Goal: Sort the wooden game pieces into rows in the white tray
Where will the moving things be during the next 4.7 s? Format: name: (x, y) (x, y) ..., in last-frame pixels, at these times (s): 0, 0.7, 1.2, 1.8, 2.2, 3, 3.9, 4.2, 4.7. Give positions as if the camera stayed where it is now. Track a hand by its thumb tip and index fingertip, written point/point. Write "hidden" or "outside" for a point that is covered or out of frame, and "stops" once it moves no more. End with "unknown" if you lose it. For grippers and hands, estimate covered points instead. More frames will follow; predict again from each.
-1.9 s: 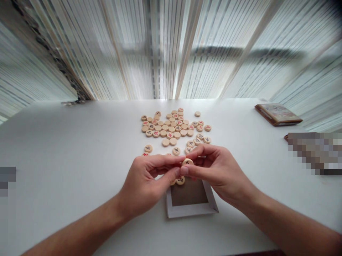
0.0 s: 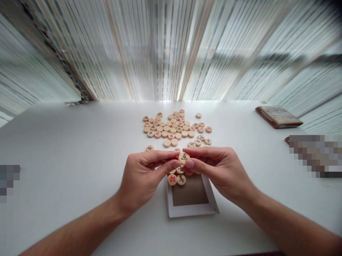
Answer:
round wooden piece with black horse character: (184, 158) (181, 157) (183, 161) (188, 165) (185, 163) (186, 164) (186, 167) (186, 169) (182, 183)
left hand: (183, 163)/(181, 153) (186, 164)/(184, 152) (186, 167)/(184, 152) (187, 174)/(192, 161) (187, 172)/(191, 156) (187, 174)/(190, 161) (178, 169)/(186, 170) (169, 159)/(179, 158) (167, 158)/(178, 159)
right hand: (184, 168)/(183, 151) (184, 164)/(182, 152) (184, 162)/(179, 157) (181, 178)/(185, 163) (185, 164)/(186, 165) (184, 178)/(184, 161) (184, 173)/(180, 167) (188, 174)/(185, 174) (185, 184)/(186, 191)

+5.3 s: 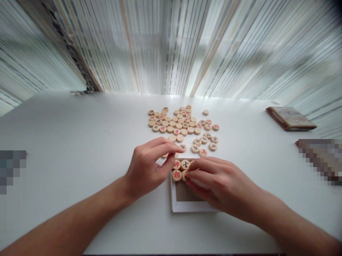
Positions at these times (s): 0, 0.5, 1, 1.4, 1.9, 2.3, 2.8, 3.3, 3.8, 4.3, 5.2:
round wooden piece with red horse character: (207, 127) (207, 127) (207, 127) (207, 127) (207, 127) (208, 126) (218, 123) (182, 145) (188, 152) stops
left hand: (173, 153)/(185, 155) (171, 148)/(181, 150) (150, 124)/(154, 122) (151, 126)/(154, 125) (154, 129)/(156, 128) (158, 132)/(162, 131) (167, 138)/(172, 138) (182, 148)/(184, 146) (186, 155)/(189, 151) (189, 152)/(191, 155) (193, 160)/(194, 150)
right hand: (189, 177)/(191, 186) (195, 171)/(193, 176) (226, 109)/(221, 111) (223, 119)/(220, 122) (208, 124)/(208, 123) (206, 126)/(208, 125) (213, 124)/(216, 125) (181, 147)/(183, 141) (190, 153)/(188, 148) stops

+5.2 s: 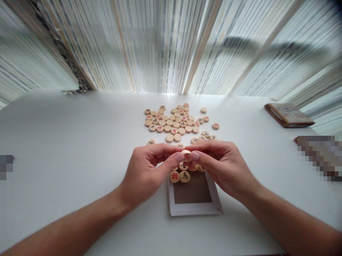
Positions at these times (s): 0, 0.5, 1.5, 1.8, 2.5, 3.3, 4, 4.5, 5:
left hand: (191, 161)/(192, 151) (198, 163)/(193, 144) (194, 168)/(196, 155) (188, 162)/(190, 151) (184, 160)/(189, 155) (186, 166)/(189, 155) (191, 167)/(192, 155) (191, 162)/(192, 151) (192, 160)/(186, 149)
right hand: (187, 156)/(185, 149) (186, 157)/(184, 144) (186, 167)/(189, 156) (187, 169)/(189, 151) (187, 160)/(181, 146) (184, 166)/(181, 153) (186, 163)/(180, 159) (187, 172)/(181, 150) (188, 166)/(182, 148)

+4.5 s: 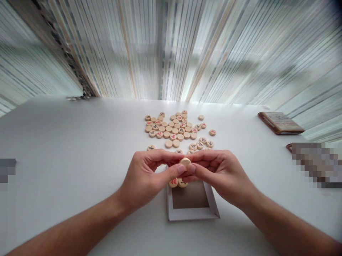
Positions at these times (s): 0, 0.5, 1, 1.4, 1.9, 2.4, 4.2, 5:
round wooden piece with red horse character: (185, 164) (185, 160) (184, 163) (196, 156) (197, 188) (193, 183) stops
left hand: (189, 167)/(190, 157) (189, 166)/(184, 155) (188, 163)/(190, 155) (174, 154)/(179, 148) (173, 152)/(175, 150) (173, 152)/(175, 149) (160, 152)/(166, 153) (150, 134)/(154, 137)
right hand: (185, 177)/(180, 156) (186, 172)/(180, 154) (185, 170)/(180, 160) (196, 164)/(195, 156) (201, 189)/(199, 196) (198, 187)/(194, 191) unknown

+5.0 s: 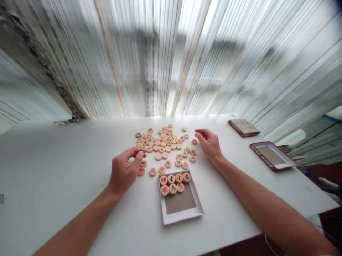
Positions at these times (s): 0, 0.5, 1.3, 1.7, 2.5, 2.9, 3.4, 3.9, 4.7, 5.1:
round wooden piece with red horse character: (170, 134) (170, 134) (170, 134) (169, 132) (173, 158) (174, 161) (172, 166) (171, 164) (176, 168) (174, 166)
left hand: (142, 150)/(146, 151) (131, 142)/(133, 142) (139, 149)/(143, 148) (139, 150)/(144, 150) (176, 159)/(177, 157) (176, 163)/(178, 158) (173, 167)/(177, 162) (174, 163)/(174, 159) (176, 176)/(178, 163) (180, 173)/(176, 161)
right hand: (197, 130)/(195, 129) (195, 135)/(194, 134) (170, 130)/(177, 133) (168, 128)/(170, 127) (175, 162)/(173, 157) (173, 166)/(175, 160) (173, 167)/(173, 163) (173, 166)/(170, 160) (173, 176)/(177, 166) (174, 167)/(172, 165)

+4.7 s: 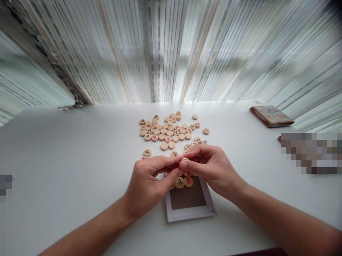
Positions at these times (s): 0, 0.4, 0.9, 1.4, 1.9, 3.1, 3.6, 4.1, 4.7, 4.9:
left hand: (183, 171)/(187, 157) (189, 169)/(184, 154) (183, 166)/(184, 156) (176, 165)/(177, 158) (181, 167)/(180, 154) (185, 174)/(191, 164) (185, 172)/(188, 159) (188, 174)/(189, 160) (183, 163)/(179, 151) (182, 163)/(182, 155)
right hand: (180, 172)/(185, 161) (181, 161)/(179, 158) (178, 172)/(183, 159) (181, 164)/(182, 159) (183, 160)/(180, 151) (176, 175)/(184, 170) (179, 170)/(182, 166) (178, 174)/(182, 166) (180, 168)/(176, 155) (178, 171)/(173, 159)

